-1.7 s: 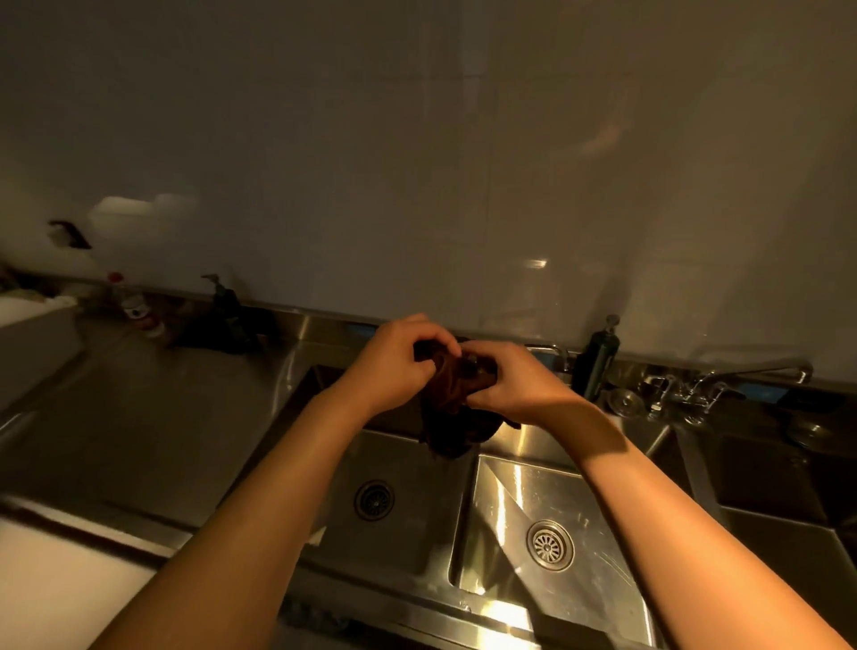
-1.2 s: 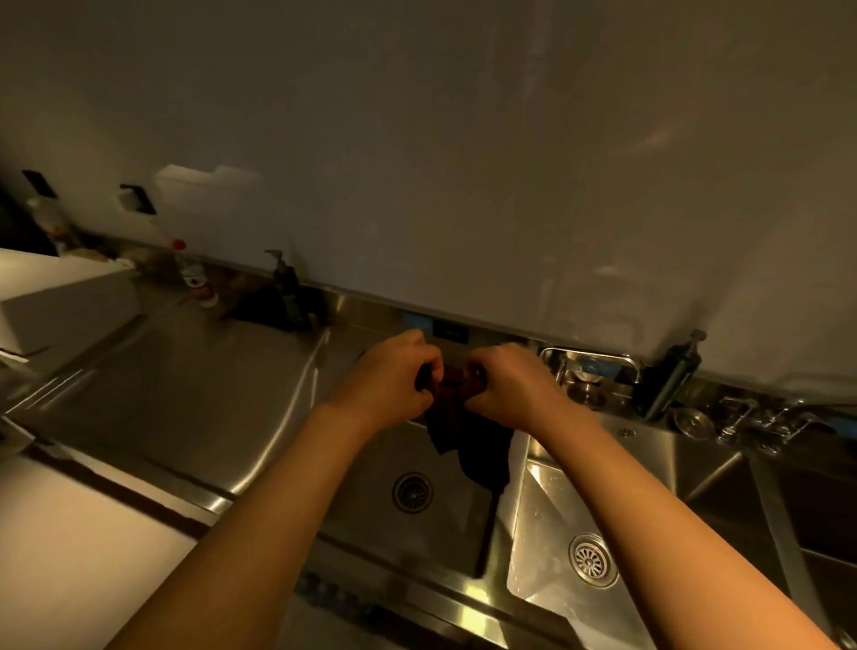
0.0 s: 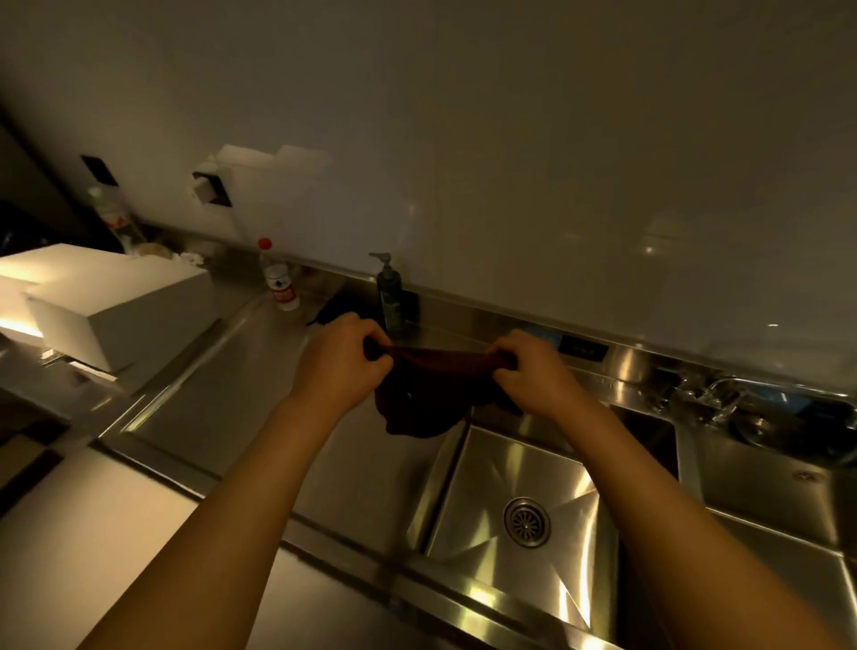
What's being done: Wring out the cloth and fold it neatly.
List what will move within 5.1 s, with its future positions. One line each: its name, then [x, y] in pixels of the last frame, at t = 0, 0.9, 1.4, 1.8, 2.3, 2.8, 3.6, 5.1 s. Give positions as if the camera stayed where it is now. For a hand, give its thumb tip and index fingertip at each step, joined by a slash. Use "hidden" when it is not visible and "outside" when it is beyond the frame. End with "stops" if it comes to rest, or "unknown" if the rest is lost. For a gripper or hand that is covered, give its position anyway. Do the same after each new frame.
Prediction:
dark maroon cloth: [435, 387] [372, 394] [362, 407] [374, 419] [381, 423] [376, 414] [390, 399] [387, 411]
left hand: [389, 356]/[390, 348] [338, 377]/[331, 386] [325, 390]/[329, 384] [349, 412]/[365, 397] [376, 396]/[380, 383] [362, 350]/[369, 349] [318, 425]/[333, 409] [358, 487]/[357, 482]
right hand: [499, 373]/[488, 367] [428, 353]/[429, 353] [412, 380]/[409, 370] [394, 433]/[398, 400] [417, 399]/[419, 391] [453, 371]/[450, 363] [329, 458]/[335, 442] [375, 491]/[378, 481]

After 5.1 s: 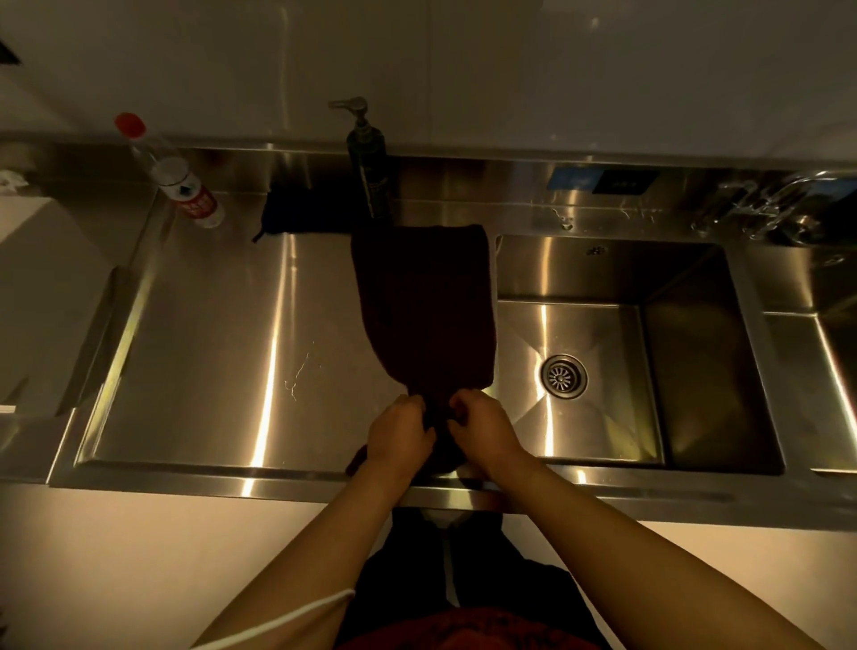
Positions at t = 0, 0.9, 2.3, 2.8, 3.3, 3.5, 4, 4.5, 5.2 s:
dark maroon cloth: [428, 328] [421, 349] [419, 350] [416, 345] [421, 340] [422, 339] [424, 351] [422, 344] [425, 317]
left hand: [430, 423]/[425, 418] [344, 404]/[348, 400] [365, 442]/[374, 433] [367, 439]/[377, 426] [400, 454]/[392, 426] [373, 444]/[378, 420] [395, 468]/[405, 443] [374, 457]/[390, 447] [333, 269]/[351, 253]
right hand: [452, 421]/[450, 410] [458, 404]/[460, 385] [434, 482]/[431, 464] [456, 412]/[460, 417] [456, 434]/[457, 408] [451, 437]/[451, 415] [489, 480]/[489, 437] [485, 459]/[474, 432] [484, 253]/[479, 234]

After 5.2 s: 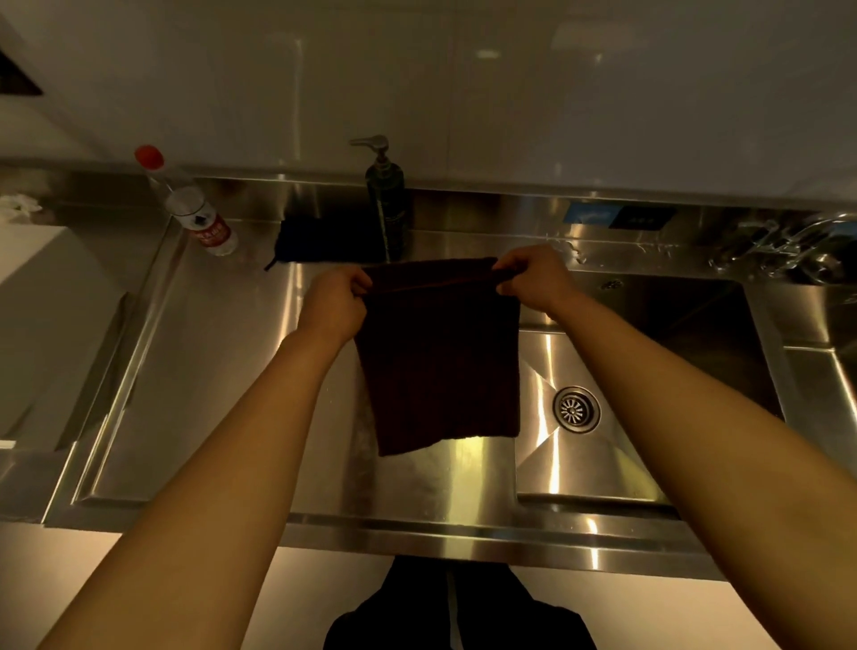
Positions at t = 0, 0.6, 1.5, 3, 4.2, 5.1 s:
dark maroon cloth: [441, 355] [440, 347] [437, 340] [441, 392] [438, 405] [437, 371]
left hand: [348, 305]/[367, 288] [365, 262]/[374, 258] [394, 420]/[374, 404] [360, 500]/[366, 470] [343, 462]/[349, 449] [349, 335]/[354, 328]
right hand: [503, 292]/[497, 271] [501, 251]/[497, 248] [502, 409]/[516, 395] [531, 491]/[525, 473] [540, 449]/[532, 438] [520, 326]/[518, 321]

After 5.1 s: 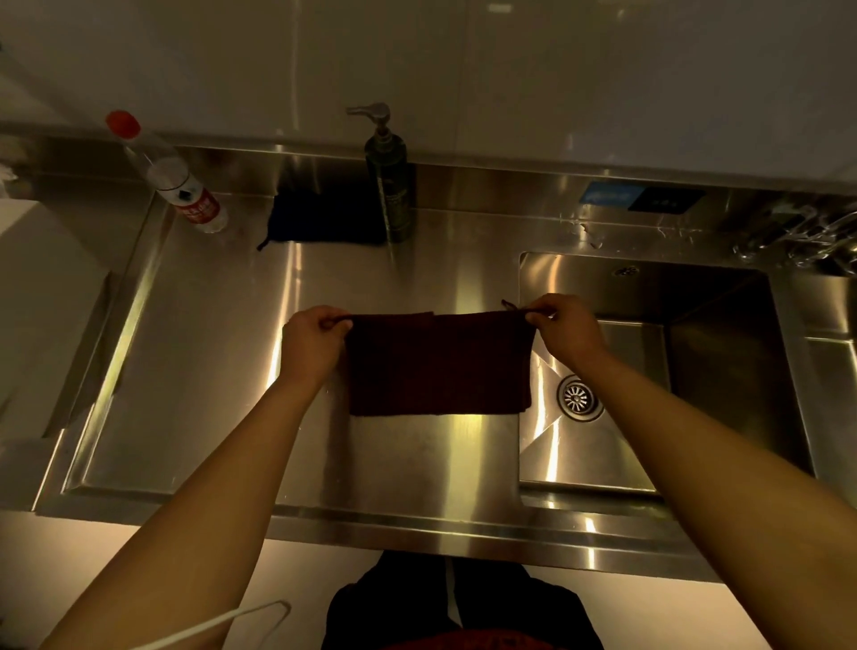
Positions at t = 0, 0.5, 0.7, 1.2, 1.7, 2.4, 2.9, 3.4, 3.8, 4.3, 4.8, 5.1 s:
dark maroon cloth: [439, 363] [438, 365] [440, 364] [435, 364] [428, 370] [433, 373] [452, 297] [462, 340] [459, 427] [459, 407] [456, 404] [452, 406]
left hand: [347, 324]/[351, 316] [342, 321]/[346, 315] [384, 337]/[391, 329] [495, 346]/[532, 323] [506, 349]/[518, 344] [489, 329]/[496, 321] [461, 233]/[455, 223] [423, 418]/[435, 404] [435, 531]/[442, 522] [428, 407]/[446, 390] [431, 373]/[433, 353] [436, 382]/[432, 369]
right hand: [529, 316]/[526, 311] [518, 321]/[530, 325] [509, 365]/[523, 374] [511, 396]/[523, 394] [522, 391]/[518, 389] [540, 369]/[534, 359] [542, 257]/[529, 243] [520, 429]/[504, 413] [516, 546]/[504, 534] [517, 404]/[504, 389] [503, 380]/[503, 358] [504, 388]/[504, 378]

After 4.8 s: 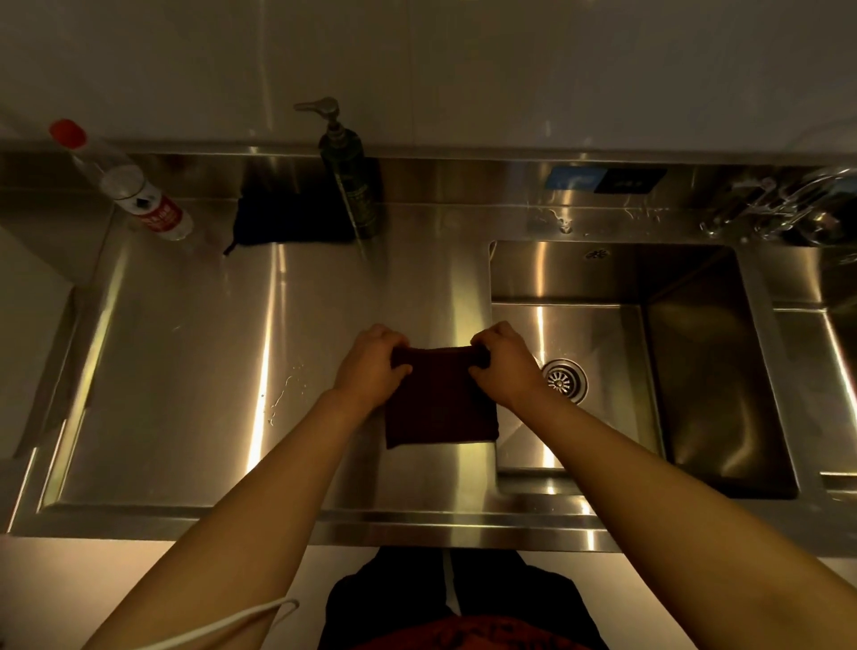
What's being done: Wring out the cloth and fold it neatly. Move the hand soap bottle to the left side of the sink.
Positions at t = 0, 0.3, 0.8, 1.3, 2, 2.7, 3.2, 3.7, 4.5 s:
dark maroon cloth: [441, 397] [436, 399] [411, 377] [346, 314] [325, 249] [325, 238] [279, 215] [279, 215] hidden
left hand: [405, 368]/[406, 347] [410, 377]/[407, 363] [377, 381]/[376, 365] [259, 303]/[261, 289] [227, 206]/[232, 197] [219, 179]/[222, 167] [310, 184]/[311, 154] outside outside
right hand: [476, 370]/[476, 348] [478, 377]/[478, 367] [459, 371]/[454, 360] [349, 297]/[345, 284] [304, 198]/[297, 191] [294, 229]/[297, 202] [412, 241]/[445, 186] outside unknown

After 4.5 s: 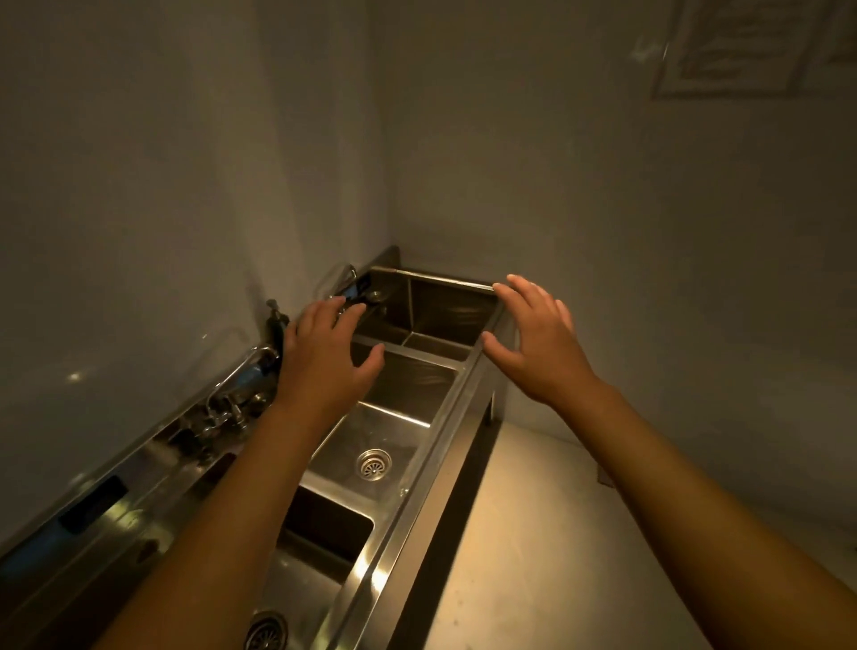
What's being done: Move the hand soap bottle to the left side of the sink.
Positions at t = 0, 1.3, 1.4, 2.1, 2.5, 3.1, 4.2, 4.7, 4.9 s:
dark green pump soap bottle: [277, 330] [277, 330] [277, 330] [277, 330] [285, 333] [292, 304] [284, 306] [262, 340] [256, 366]
left hand: [379, 346]/[362, 307] [258, 343]/[235, 331] [262, 346]/[237, 334] [282, 337]/[258, 331] [281, 337]/[259, 332] [293, 328]/[268, 318] [309, 342]/[281, 330] [298, 379]/[266, 367] [294, 404]/[258, 396]
right hand: [482, 330]/[496, 284] [310, 300]/[307, 279] [308, 304]/[303, 285] [294, 331]/[286, 308] [284, 335]/[274, 316] [290, 306]/[282, 288] [286, 294]/[271, 276] [271, 328]/[244, 309] [265, 351]/[233, 329]

